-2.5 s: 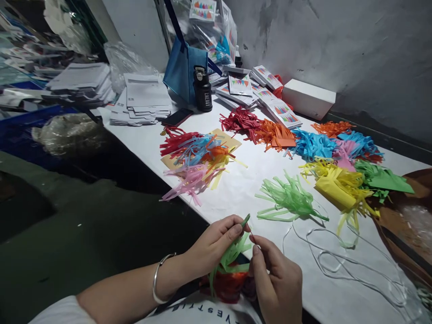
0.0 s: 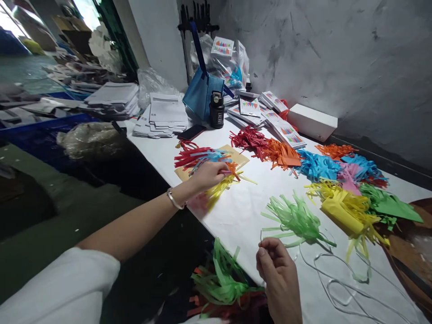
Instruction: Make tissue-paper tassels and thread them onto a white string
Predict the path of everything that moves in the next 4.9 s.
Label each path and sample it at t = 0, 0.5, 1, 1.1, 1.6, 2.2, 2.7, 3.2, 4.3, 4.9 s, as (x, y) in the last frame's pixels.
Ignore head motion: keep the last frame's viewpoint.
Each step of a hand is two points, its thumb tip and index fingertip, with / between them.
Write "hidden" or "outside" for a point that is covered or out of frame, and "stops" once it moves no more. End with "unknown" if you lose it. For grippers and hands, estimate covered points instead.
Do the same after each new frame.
yellow tissue tassel: (216, 191) (222, 190) (226, 190) (225, 189) (232, 247) (237, 258) (244, 231) (243, 230) (241, 226) (241, 224)
pink tissue tassel: (199, 203) (204, 200) (207, 198) (207, 198) (213, 243) (218, 253) (236, 237) (235, 239) (236, 241) (216, 219)
white string: (341, 283) (346, 286) (345, 288) (346, 289) (350, 283) stops
thin metal needle: (261, 236) (253, 242) (240, 236) (239, 238) (264, 232) (261, 233) (260, 237) (257, 238) (257, 237) (265, 229)
right hand: (259, 246)/(259, 248) (255, 253)/(253, 256) (243, 247)/(241, 251) (241, 249)/(240, 255) (265, 244)/(260, 245) (263, 245)/(259, 250) (264, 246)/(260, 253) (259, 250)/(258, 255) (260, 248)/(258, 253) (264, 237)/(262, 229)

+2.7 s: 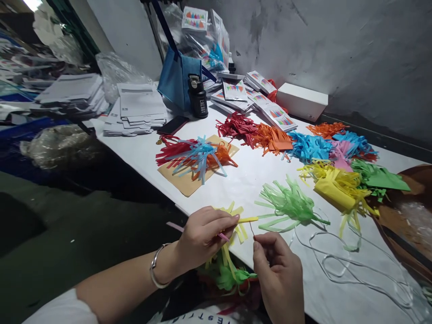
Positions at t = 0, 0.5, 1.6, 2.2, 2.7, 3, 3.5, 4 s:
yellow tissue tassel: (233, 227) (231, 226) (229, 222) (229, 220) (234, 229) (233, 254) stops
pink tissue tassel: (221, 237) (221, 239) (223, 240) (199, 220) (196, 237) (210, 273) (215, 269) (238, 231)
thin metal needle: (252, 229) (249, 230) (250, 229) (257, 220) (297, 221) (242, 239) stops
left hand: (233, 226)/(241, 222) (232, 229)/(240, 221) (233, 229)/(239, 223) (232, 239)/(245, 234) (237, 257)/(248, 246) (234, 225)/(239, 239) (240, 229)/(252, 233) (239, 236)/(245, 229)
right hand: (255, 239)/(252, 245) (251, 243)/(251, 247) (252, 240)/(252, 244) (255, 229)/(254, 220) (290, 227)/(287, 227) (244, 248)/(238, 256) stops

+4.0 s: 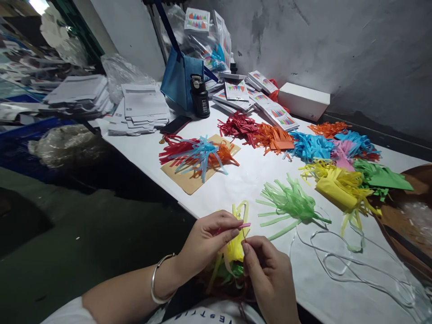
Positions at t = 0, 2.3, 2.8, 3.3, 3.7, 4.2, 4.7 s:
pink tissue tassel: (240, 227) (265, 163) (299, 199) stops
red tissue tassel: (176, 150) (176, 150) (176, 150) (175, 102) (253, 208) (258, 211) (255, 214)
bunch of strung multicolored tassels: hidden (282, 157) (297, 184) stops
white string: (343, 262) hidden hidden hidden (341, 238) (349, 247) (349, 250)
thin metal needle: (244, 234) hidden hidden hidden (276, 197) (284, 211) hidden
left hand: (241, 232)/(246, 225) (297, 154)/(299, 154) (219, 137)/(222, 136) (169, 104)/(172, 103) (254, 210)/(265, 205) (257, 218)/(267, 218) (244, 205)/(254, 199)

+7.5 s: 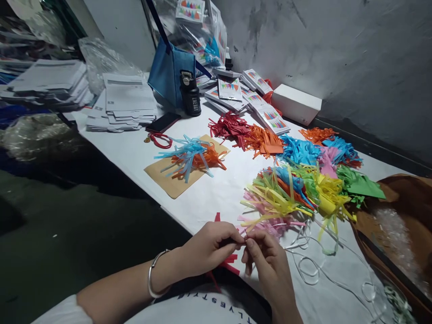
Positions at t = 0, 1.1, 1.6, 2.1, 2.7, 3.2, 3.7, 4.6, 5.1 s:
red tissue tassel: (226, 254) (213, 248) (213, 248) (213, 248) (213, 248) (213, 248) (213, 248) hidden hidden
light blue tissue tassel: (188, 152) (188, 152) (188, 152) (196, 167) (223, 239) (225, 247) (231, 243) (223, 260) (223, 262)
orange tissue tassel: (208, 157) (199, 158) (196, 198) (177, 173) (194, 252) (199, 255) (190, 254) (201, 251) (201, 251)
white string: (314, 264) (303, 251) (306, 257) (305, 261) (312, 268) (314, 267) (321, 270) (312, 266) (311, 266)
thin metal needle: hidden hidden (251, 221) (237, 227) (242, 218) (241, 217) (241, 219) (239, 222) (238, 222)
left hand: (237, 244)/(244, 249) (232, 162)/(228, 164) (189, 160)/(190, 160) (225, 171)/(221, 172) (232, 213)/(231, 213) (240, 227)/(238, 230) (231, 226)/(237, 207) (233, 214)/(231, 214) (234, 213)/(230, 214)
right hand: (249, 238)/(245, 241) (250, 230)/(246, 230) (253, 232)/(248, 229) (244, 239)/(238, 235) (246, 236)/(240, 229) (247, 228)/(244, 215) (274, 219)/(272, 215) (241, 234)/(236, 247) (240, 234)/(238, 248)

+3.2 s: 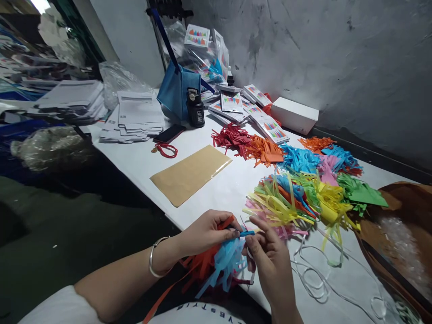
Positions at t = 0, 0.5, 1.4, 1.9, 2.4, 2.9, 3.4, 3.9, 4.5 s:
red tissue tassel: (213, 286) (213, 286) hidden hidden hidden hidden (229, 258) (226, 185) (226, 185)
light blue tissue tassel: (228, 255) (234, 250) (226, 266) (226, 269) (226, 269) (228, 264) (225, 233) (233, 170) (233, 170)
orange tissue tassel: (203, 261) (193, 261) (204, 258) (204, 258) (203, 264) (223, 243) (207, 238) (223, 162) (223, 162)
white string: (316, 274) (323, 277) (314, 273) (313, 273) (313, 272) (320, 278) (321, 277) (322, 277) (330, 279)
left hand: (243, 233)/(240, 237) (234, 232)/(239, 214) (236, 220)/(233, 221) (236, 219)/(232, 220) (242, 229)/(235, 231) (239, 244)/(240, 247) (246, 208)/(247, 211) (275, 262)/(302, 234) (218, 197)/(221, 198)
right hand: (249, 234)/(247, 223) (276, 226)/(273, 222) (243, 241)/(239, 254) (243, 240)/(240, 255) (243, 237)/(241, 248) (282, 226)/(276, 232) unknown

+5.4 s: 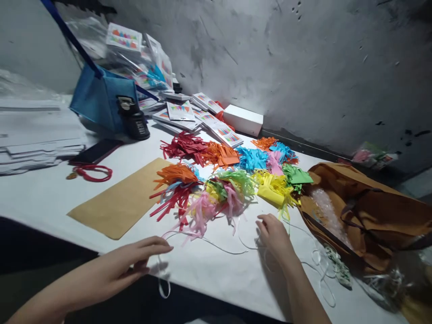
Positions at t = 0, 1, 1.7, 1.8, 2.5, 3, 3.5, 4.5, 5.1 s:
green tissue tassel: hidden hidden hidden hidden (212, 226) (213, 226) (215, 239) (203, 244) (224, 214)
yellow tissue tassel: hidden hidden hidden hidden (206, 216) (204, 219) (205, 227) (197, 223) (219, 197)
pink tissue tassel: (201, 210) (201, 210) (197, 216) (196, 218) (191, 236) (190, 241) (189, 252) (176, 253) (208, 214)
red tissue tassel: (175, 200) (175, 200) (174, 217) (174, 215) (170, 229) (171, 231) (172, 238) (161, 249) (197, 207)
light blue tissue tassel: (189, 177) (189, 177) (193, 177) (192, 177) (187, 201) (192, 200) (186, 216) (179, 207) (207, 181)
orange tissue tassel: (175, 175) (175, 175) (169, 177) (168, 176) (169, 207) (169, 208) (163, 225) (153, 226) (173, 194)
green tissue tassel: (240, 183) (240, 183) (244, 190) (249, 193) (248, 228) (247, 230) (272, 239) (262, 224) (253, 211)
bunch of strung multicolored tassels: (223, 193) (223, 193) (218, 199) (216, 199) (225, 222) (226, 226) (232, 242) (217, 236) (234, 190)
white string: (233, 250) (261, 254) (270, 252) (269, 252) (278, 256) (299, 252) (248, 219) (272, 251) (267, 228)
left hand: (149, 268)/(171, 251) (185, 209)/(187, 209) (204, 183)/(199, 189) (197, 182)/(194, 186) (185, 187)/(186, 190) (180, 196)/(181, 195) (163, 215)/(161, 220) (161, 188)/(158, 193) (196, 185)/(192, 192)
right hand: (259, 221)/(256, 219) (239, 220)/(240, 223) (314, 231)/(315, 234) (331, 232)/(333, 240) (302, 230)/(304, 230) (262, 233)/(256, 225) (287, 227)/(280, 237) (287, 225)/(280, 231) (275, 205)/(270, 213)

